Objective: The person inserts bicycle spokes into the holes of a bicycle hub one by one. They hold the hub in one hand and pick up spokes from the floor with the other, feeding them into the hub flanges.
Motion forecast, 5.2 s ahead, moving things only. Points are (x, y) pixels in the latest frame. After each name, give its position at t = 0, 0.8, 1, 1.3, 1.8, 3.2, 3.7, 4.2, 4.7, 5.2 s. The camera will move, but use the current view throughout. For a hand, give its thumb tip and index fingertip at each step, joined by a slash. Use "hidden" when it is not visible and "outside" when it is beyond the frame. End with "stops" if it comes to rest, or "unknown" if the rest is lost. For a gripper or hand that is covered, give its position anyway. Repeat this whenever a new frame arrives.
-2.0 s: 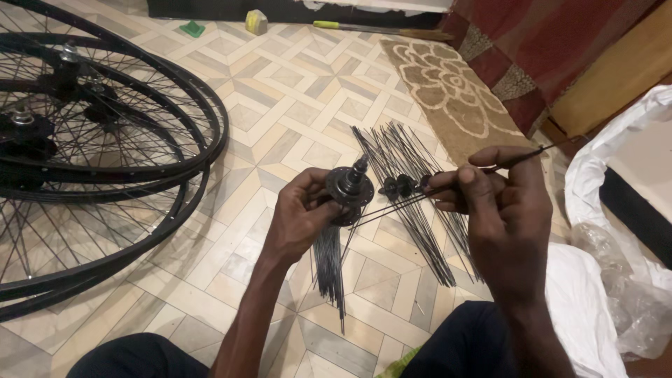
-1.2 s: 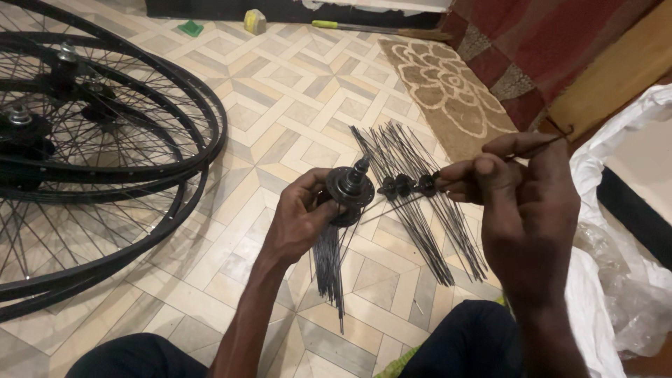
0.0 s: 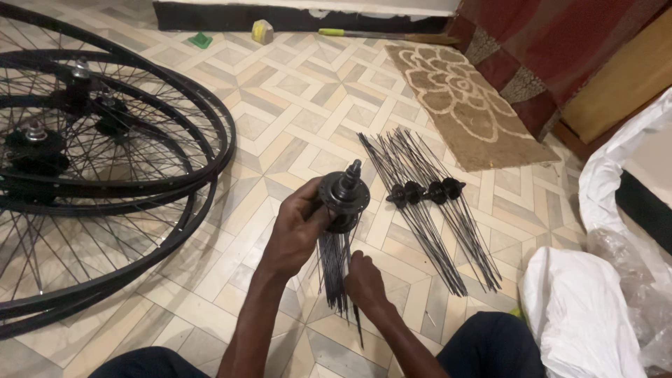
black bicycle hub: (342, 200) (345, 202) (345, 203) (348, 205) (350, 206) (358, 212) (370, 223) (351, 211) (364, 207) (338, 218)
small bunch of black spokes: (354, 294) (418, 254) (439, 228) (490, 186) (484, 186) (413, 199) hidden hidden hidden hidden
left hand: (335, 208)/(343, 182) (339, 208)/(349, 185) (337, 209)/(348, 184) (339, 213)/(353, 188) (345, 213)/(356, 189) (349, 218)/(362, 195) (349, 237)/(376, 206) (333, 222)/(350, 193) (306, 179)/(335, 175) (336, 242)/(330, 227)
right hand: (349, 271)/(354, 260) (397, 260)/(401, 253) (420, 239)/(416, 239) (443, 201)/(449, 191) (429, 199)/(434, 191) (381, 244)/(393, 204) (335, 305)/(331, 261) (353, 318)/(315, 316) (385, 297)/(375, 276) (391, 281)/(392, 251)

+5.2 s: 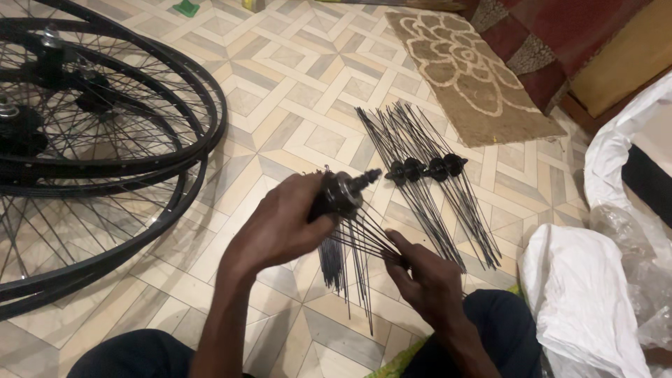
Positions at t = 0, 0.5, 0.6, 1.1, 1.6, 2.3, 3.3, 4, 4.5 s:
black bicycle hub: (334, 196) (310, 164) (307, 164) (307, 167) (297, 167) (317, 176) (342, 187) (346, 189) (349, 192)
small bunch of black spokes: hidden (355, 255) (360, 259) (388, 262) (447, 228) (427, 247) (472, 158) (526, 136) (511, 138)
left hand: (332, 221)/(325, 206) (299, 182)/(309, 143) (298, 181)/(307, 143) (297, 183)/(307, 150) (301, 187)/(300, 146) (322, 188)/(325, 156) (341, 200)/(351, 171) (344, 202)/(354, 176) (348, 208)/(359, 181)
right hand: (390, 260)/(391, 229) (352, 257)/(373, 251) (354, 258)/(368, 246) (380, 253)/(386, 241) (438, 231)/(433, 227) (415, 248)/(414, 241) (428, 172)/(433, 160) (496, 147)/(506, 129) (472, 155)/(476, 138)

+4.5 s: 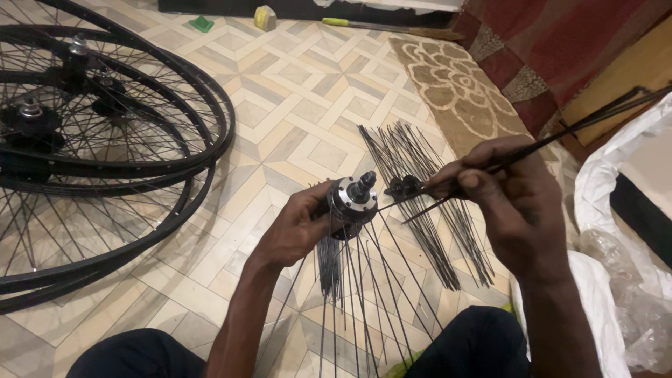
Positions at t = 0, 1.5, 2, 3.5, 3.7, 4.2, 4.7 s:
black bicycle hub: (351, 205) (349, 201) (354, 204) (304, 180) (299, 176) (292, 171) (280, 169)
small bunch of black spokes: hidden hidden hidden hidden hidden (355, 285) (427, 281)
left hand: (349, 219)/(360, 195) (347, 214)/(350, 195) (343, 218)/(351, 198) (310, 195)/(300, 168) (307, 186)/(297, 162) (300, 180)/(295, 158) (290, 179)/(279, 158)
right hand: (468, 174)/(472, 158) (463, 168)/(476, 159) (450, 179)/(462, 164) (430, 253)/(428, 247) (370, 268)/(385, 271) (349, 252)/(346, 251) (441, 263)/(437, 258)

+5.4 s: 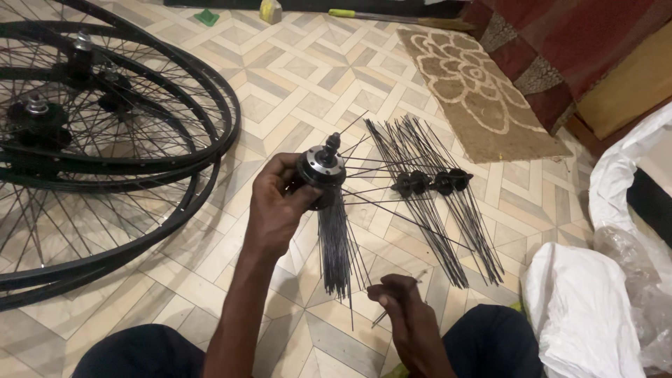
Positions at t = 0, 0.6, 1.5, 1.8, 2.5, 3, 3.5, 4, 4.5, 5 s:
black bicycle hub: (320, 174) (337, 183) (346, 189) (347, 188) (348, 190) (350, 192) (353, 193) (350, 192) (323, 185) (284, 171)
small bunch of black spokes: (399, 297) (483, 204) (472, 189) (473, 189) (469, 190) (478, 188) (493, 185) hidden hidden hidden
left hand: (319, 188)/(314, 163) (335, 197)/(331, 169) (346, 202)/(343, 177) (346, 204)/(344, 176) (345, 205)/(344, 178) (347, 205)/(347, 177) (352, 207)/(352, 180) (347, 206)/(336, 181) (306, 207)/(299, 183) (281, 180)/(254, 165)
right hand: (385, 296)/(386, 281) (453, 211)/(462, 191) (436, 196)/(445, 184) (439, 195)/(449, 182) (436, 198)/(443, 185) (459, 189)/(460, 178) (451, 179)/(460, 173) (421, 196)/(411, 181) (379, 237)/(384, 235) (369, 248)/(367, 244)

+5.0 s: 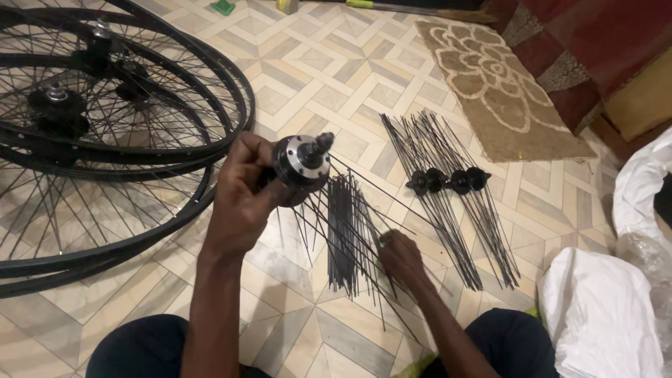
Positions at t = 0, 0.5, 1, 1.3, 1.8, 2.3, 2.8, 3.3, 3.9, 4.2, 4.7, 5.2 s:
black bicycle hub: (300, 166) (320, 174) (339, 182) (350, 188) (355, 190) (360, 191) (358, 187) (370, 192) (372, 195) (393, 226) (375, 210) (371, 208)
small bunch of black spokes: (384, 257) (481, 249) (578, 176) (521, 176) (527, 174) (525, 174) (513, 177) (521, 166) hidden hidden hidden hidden
left hand: (297, 175)/(271, 158) (317, 182)/(295, 166) (335, 191)/(315, 174) (344, 197)/(326, 179) (352, 198)/(331, 179) (354, 199)/(336, 183) (353, 200)/(331, 178) (360, 211)/(345, 179) (362, 212)/(350, 183) (374, 235)/(371, 213) (363, 215)/(361, 190) (358, 211)/(353, 185)
right hand: (380, 246)/(379, 241) (459, 249)/(458, 243) (561, 173)/(572, 163) (446, 189)/(457, 179) (464, 183)/(474, 176) (453, 187)/(462, 179) (478, 182)/(484, 164) (452, 185)/(477, 163) (427, 204)/(457, 155) (483, 152)/(411, 166) (390, 245)/(336, 260) (372, 248)/(334, 253)

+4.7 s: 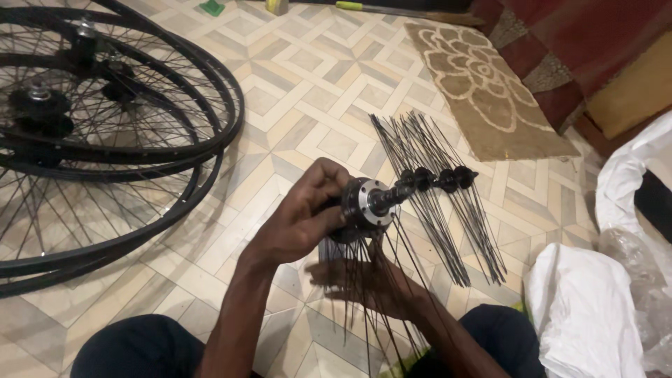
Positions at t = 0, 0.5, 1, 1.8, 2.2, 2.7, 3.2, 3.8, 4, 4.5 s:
black bicycle hub: (362, 208) (358, 205) (370, 224) (332, 195) (434, 259) (399, 311) (334, 226) (348, 226) (357, 235) (348, 181)
small bunch of black spokes: hidden hidden hidden hidden hidden hidden hidden (374, 256) (396, 240) (455, 246)
left hand: (351, 213)/(348, 188) (345, 209)/(340, 183) (349, 225)/(350, 200) (320, 202)/(322, 180) (479, 290)/(467, 225) (416, 228)/(432, 244) (294, 164)/(298, 172) (299, 165)/(317, 178) (317, 171)/(335, 182) (287, 114)/(305, 123)
right hand: (378, 243)/(325, 258) (360, 246)/(323, 251) (371, 244)/(330, 248) (383, 269)/(336, 292) (415, 245)/(419, 209) (394, 181)/(400, 168) (354, 243)/(385, 235) (367, 240)/(375, 238) (391, 227)/(389, 233) (423, 248)/(421, 242)

